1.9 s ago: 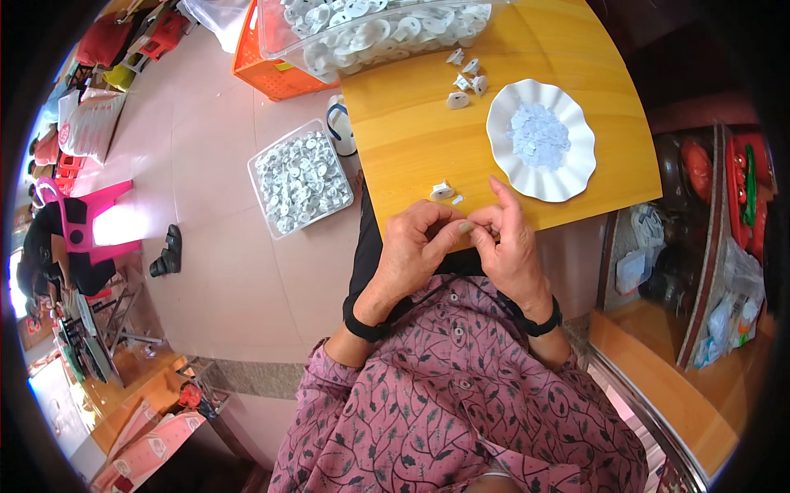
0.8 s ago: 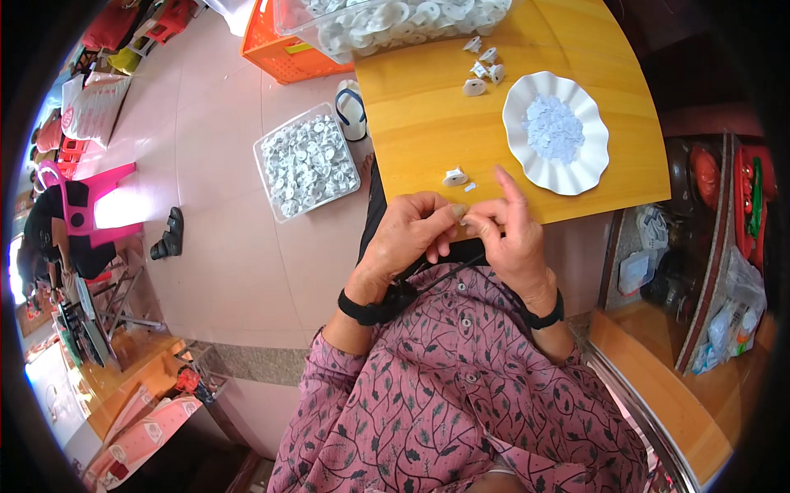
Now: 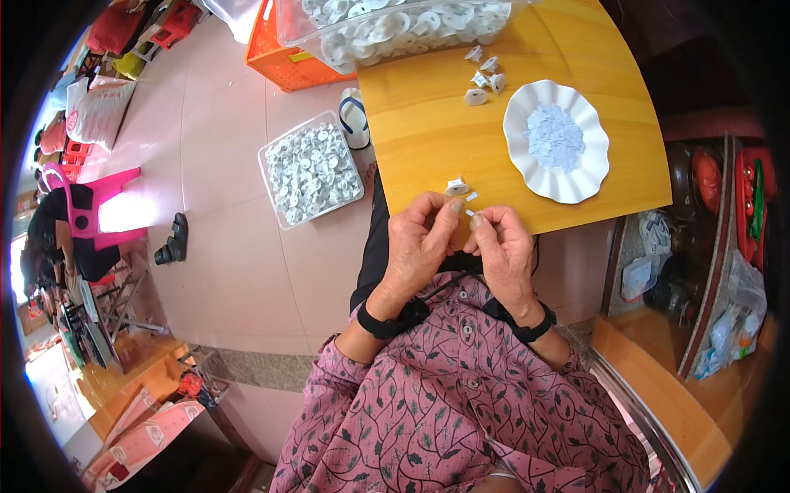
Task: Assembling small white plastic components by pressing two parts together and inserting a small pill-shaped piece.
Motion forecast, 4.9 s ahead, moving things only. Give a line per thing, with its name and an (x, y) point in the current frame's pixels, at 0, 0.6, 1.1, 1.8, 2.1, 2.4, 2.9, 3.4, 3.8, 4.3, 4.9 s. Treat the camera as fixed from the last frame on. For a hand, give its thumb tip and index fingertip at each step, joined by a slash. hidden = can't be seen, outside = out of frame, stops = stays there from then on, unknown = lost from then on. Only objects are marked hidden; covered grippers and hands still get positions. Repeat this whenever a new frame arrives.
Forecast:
round white plastic component: (457, 186) (461, 192) (472, 202) (466, 203) (465, 203) (466, 205) (463, 211) (459, 216) (458, 210) stops
tiny white pill-shaped insert: (470, 213) (485, 197) (487, 199) (478, 212) (475, 213) (472, 212) (469, 214) (467, 216) (464, 218) hidden hidden
left hand: (456, 206)/(456, 209) (457, 199)/(453, 178) (467, 215)/(471, 185) (460, 216)/(464, 181) (461, 221)/(464, 184) (462, 226)/(464, 188) (463, 230)/(467, 197) (460, 237)/(466, 204) (460, 230)/(462, 199) stops
right hand: (475, 218)/(474, 222) (489, 203)/(489, 200) (491, 203)/(490, 201) (488, 215)/(494, 213) (485, 217)/(492, 214) (482, 218)/(489, 215) (481, 220)/(485, 217) (475, 222)/(481, 220) (473, 221)/(478, 216) (472, 219)/(477, 215) (471, 213)/(475, 211)

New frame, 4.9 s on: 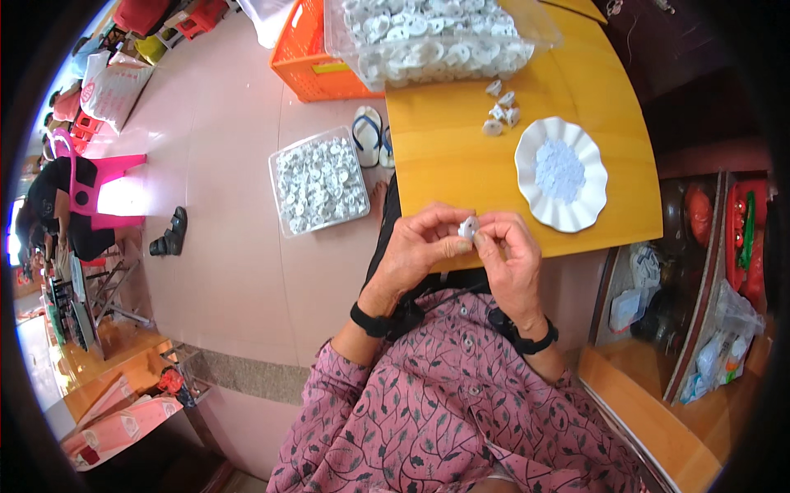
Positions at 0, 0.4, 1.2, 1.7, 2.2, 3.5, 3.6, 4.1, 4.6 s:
round white plastic component: (491, 127) (491, 127) (493, 128) (485, 138) (474, 170) (473, 202) stops
tiny white pill-shaped insert: hidden hidden hidden hidden hidden (523, 228) (520, 227) (494, 235) (465, 164)
left hand: (468, 247)/(470, 218) (477, 240)/(484, 215) (493, 126)/(482, 110) (486, 142)/(483, 131) (473, 170)/(469, 162) (472, 204)/(468, 192) (470, 204)/(468, 188) (485, 235)/(485, 230) (481, 232)/(485, 231)
right hand: (481, 234)/(485, 232) (489, 234)/(494, 232) (543, 228)/(548, 225) (538, 231)/(562, 215) (536, 236)/(557, 214) (525, 232)/(534, 218) (522, 232)/(531, 217) (502, 235)/(505, 227) (502, 233)/(503, 229)

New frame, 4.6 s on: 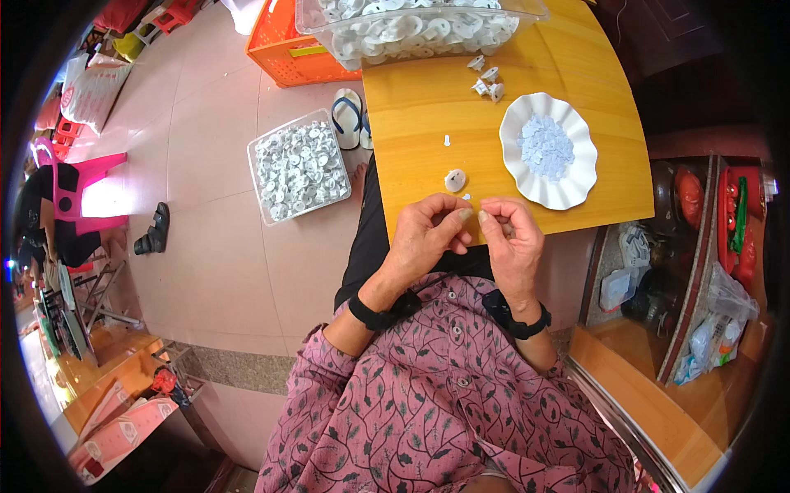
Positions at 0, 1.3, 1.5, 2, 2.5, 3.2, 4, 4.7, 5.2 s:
round white plastic component: (456, 180) (456, 180) (456, 180) (456, 180) (456, 180) (456, 180) (456, 180) (456, 178) (464, 196)
tiny white pill-shaped insert: (447, 141) hidden hidden hidden (426, 198) (458, 207) (454, 212) (476, 203) (477, 201)
left hand: (465, 210)/(470, 210) (433, 150)/(398, 131) (400, 163)/(357, 141) (387, 176)/(377, 175) (413, 186)/(420, 194) (441, 195)/(453, 211) (447, 200)/(449, 212) (454, 182)/(446, 173) (462, 203)/(464, 182)
right hand: (487, 212)/(489, 207) (484, 209)/(486, 203) (482, 211)/(485, 204) (473, 215)/(475, 209) (458, 220)/(460, 213) (464, 214)/(464, 217) (458, 219)/(459, 219) (483, 210)/(486, 208) (485, 208)/(488, 204)

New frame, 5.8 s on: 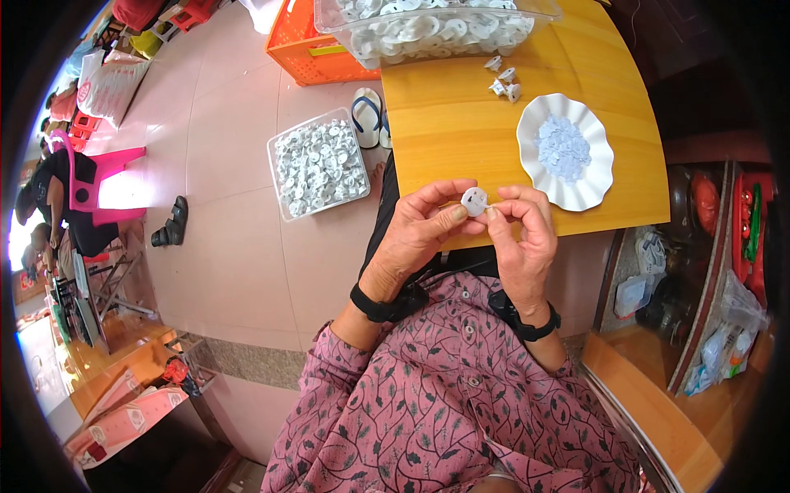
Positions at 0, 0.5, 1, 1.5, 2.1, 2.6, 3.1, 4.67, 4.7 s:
round white plastic component: (474, 201) (472, 201) (473, 202) (473, 203) (471, 201) (471, 202) (471, 203) (457, 201) (456, 201)
left hand: (460, 206)/(471, 183) (458, 207)/(469, 184) (460, 209)/(470, 186) (460, 209)/(469, 186) (455, 207)/(469, 186) (459, 211)/(467, 187) (462, 215)/(467, 188) (442, 207)/(457, 181) (441, 207)/(455, 181)
right hand: (491, 211)/(500, 209) (488, 212)/(495, 211) (486, 213)/(493, 210) (488, 213)/(495, 212) (485, 212)/(494, 211) (484, 213)/(493, 210) (485, 214)/(492, 209) (477, 211)/(482, 210) (476, 211)/(481, 209)

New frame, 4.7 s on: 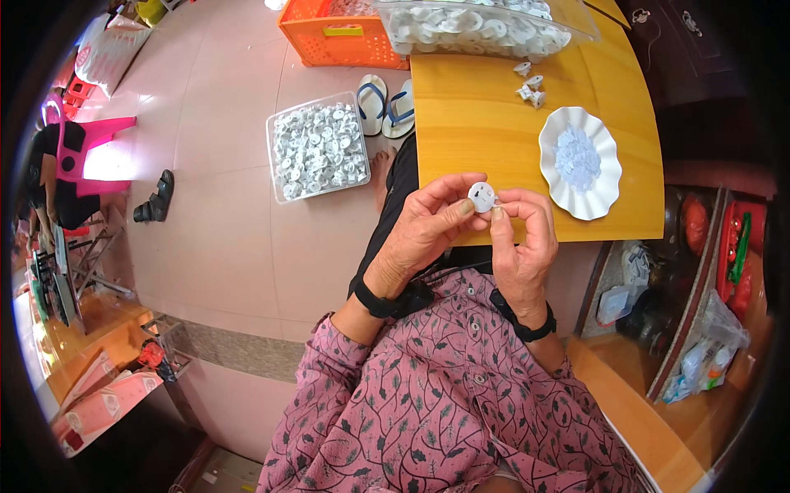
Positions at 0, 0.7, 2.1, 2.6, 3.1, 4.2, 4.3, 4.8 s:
round white plastic component: (481, 197) (471, 198) (472, 201) (472, 196) (473, 198) (481, 107) (483, 40) hidden
left hand: (466, 201)/(480, 177) (457, 205)/(469, 178) (470, 216)/(475, 191) (462, 203)/(473, 179) (465, 208)/(474, 185) (481, 105)/(481, 99) (483, 30)/(481, 36) (525, 89)/(521, 79)

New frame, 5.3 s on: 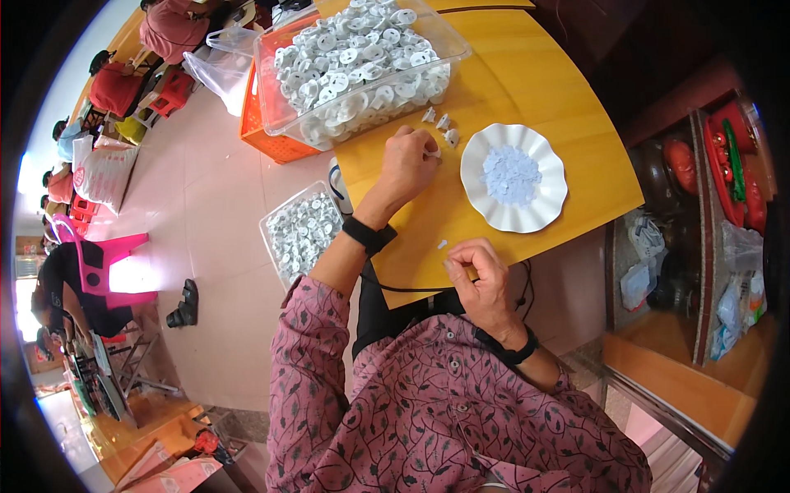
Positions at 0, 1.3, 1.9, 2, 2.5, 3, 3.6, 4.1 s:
round white plastic component: (434, 153) (438, 243) (432, 245) (432, 245) (437, 248) (447, 256) hidden hidden
left hand: (431, 158)/(431, 147) (425, 243)/(437, 232) (431, 251)/(434, 234) (430, 251)/(433, 233) (435, 254)/(437, 235) (443, 261)/(448, 244) (444, 252)/(451, 260) (447, 259)/(450, 264)
right hand: (451, 262)/(459, 261) (488, 246)/(492, 237) (515, 236)/(528, 214) (519, 235)/(526, 218) (517, 240)/(521, 239) (483, 239)/(474, 245) (459, 253)/(463, 250) (460, 262)/(466, 258)

